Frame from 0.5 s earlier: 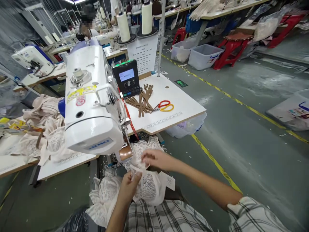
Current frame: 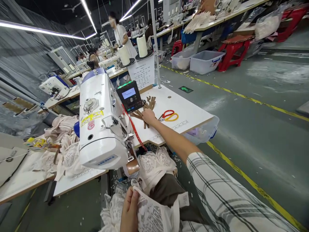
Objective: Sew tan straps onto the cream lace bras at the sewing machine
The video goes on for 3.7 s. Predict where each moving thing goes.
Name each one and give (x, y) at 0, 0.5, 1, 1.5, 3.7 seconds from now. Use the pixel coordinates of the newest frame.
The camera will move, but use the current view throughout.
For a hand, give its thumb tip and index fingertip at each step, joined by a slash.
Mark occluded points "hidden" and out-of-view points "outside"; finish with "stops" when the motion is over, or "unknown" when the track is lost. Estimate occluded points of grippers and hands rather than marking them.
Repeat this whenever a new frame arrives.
cream lace bra: (155, 214) (148, 211) outside outside (138, 194)
tan strap: hidden (149, 118) (151, 192) (160, 175) (131, 173)
left hand: (136, 191)/(139, 191) (129, 194)/(134, 199) (152, 203)/(153, 216) (149, 208)/(147, 222) (132, 183)/(136, 178)
right hand: (139, 117)/(141, 113) (145, 119)/(146, 126) (151, 178)/(150, 180) (164, 156)/(157, 160) unknown

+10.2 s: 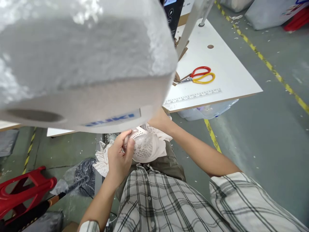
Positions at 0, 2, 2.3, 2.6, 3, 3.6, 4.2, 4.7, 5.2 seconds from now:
cream lace bra: (145, 145) (150, 141) (153, 139) (149, 140) (144, 141) (143, 142) (166, 162) (160, 160) (155, 164)
tan strap: hidden hidden hidden hidden hidden hidden (143, 144) (134, 166) (134, 178)
left hand: (131, 140)/(131, 131) (143, 141)/(142, 126) (144, 141)/(142, 127) (138, 143)/(134, 131) (127, 138)/(126, 131) (119, 132)/(127, 131) (139, 144)/(148, 144) (121, 175)/(124, 191) (122, 193)/(125, 204)

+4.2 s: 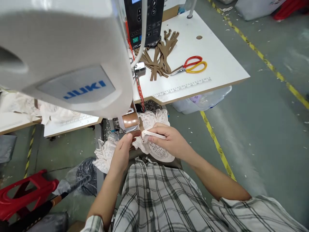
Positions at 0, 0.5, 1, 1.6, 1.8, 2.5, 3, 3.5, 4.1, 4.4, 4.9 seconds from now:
cream lace bra: (157, 148) (152, 147) (147, 151) (143, 173) (141, 175) (137, 180) (155, 172) (169, 177) (155, 164) (138, 161) (147, 161)
tan strap: (135, 133) (126, 153) (126, 164) (114, 150) (113, 148) (119, 146) (147, 148) (174, 153) (156, 146) (148, 142) (146, 143)
left hand: (131, 133)/(140, 133) (113, 161)/(118, 177) (114, 177)/(120, 189) (95, 132)/(105, 138) (97, 130)/(108, 136) (104, 135)/(116, 140) (137, 143)/(138, 145) (149, 143)/(148, 151) (131, 146)/(124, 155) (123, 153)/(125, 157) (126, 151)/(124, 152)
right hand: (148, 137)/(144, 136) (154, 142)/(153, 146) (147, 147)/(152, 152) (133, 172)/(131, 170) (131, 175)/(129, 171) (134, 173)/(131, 167) (159, 170)/(155, 155) (194, 184)/(185, 160) (168, 153)/(164, 146) (140, 158)/(137, 153) (144, 155)/(140, 147)

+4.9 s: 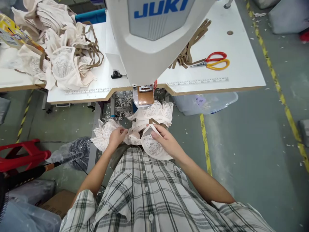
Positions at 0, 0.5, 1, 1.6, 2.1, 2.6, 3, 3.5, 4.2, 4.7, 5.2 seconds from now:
cream lace bra: (149, 142) (145, 139) (142, 140) (142, 142) (143, 142) (143, 142) (152, 131) (152, 116) (160, 112) stops
tan strap: (154, 122) (153, 121) (146, 124) (147, 124) (147, 125) (147, 125) (193, 105) hidden hidden hidden hidden
cream lace bra: hidden hidden hidden hidden hidden hidden hidden hidden (102, 141) (150, 148) (167, 131)
left hand: (127, 131)/(125, 132) (126, 124)/(124, 123) (130, 133)/(127, 128) (130, 131)/(128, 128) (130, 131)/(128, 128) (131, 132)/(130, 128) (105, 120)/(100, 117) (152, 126)/(151, 114) (97, 146)/(98, 153) (136, 124)/(139, 127) (155, 116)/(151, 123)
right hand: (152, 132)/(147, 126) (149, 131)/(145, 128) (138, 134)/(134, 130) (136, 135)/(132, 134) (136, 136)/(133, 135) (136, 135)/(132, 134) (189, 117)/(190, 105) (162, 107)/(166, 98) unknown

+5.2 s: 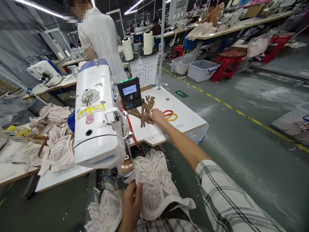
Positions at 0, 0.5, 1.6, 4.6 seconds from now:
cream lace bra: (157, 198) (160, 207) (156, 212) (135, 187)
tan strap: hidden (145, 116) (155, 168) hidden
left hand: (141, 184)/(141, 191) (142, 185)/(144, 189) (145, 201)/(150, 213) (125, 170)/(129, 166)
right hand: (149, 114)/(152, 112) (140, 113)/(141, 113) (159, 143)/(158, 144) unknown

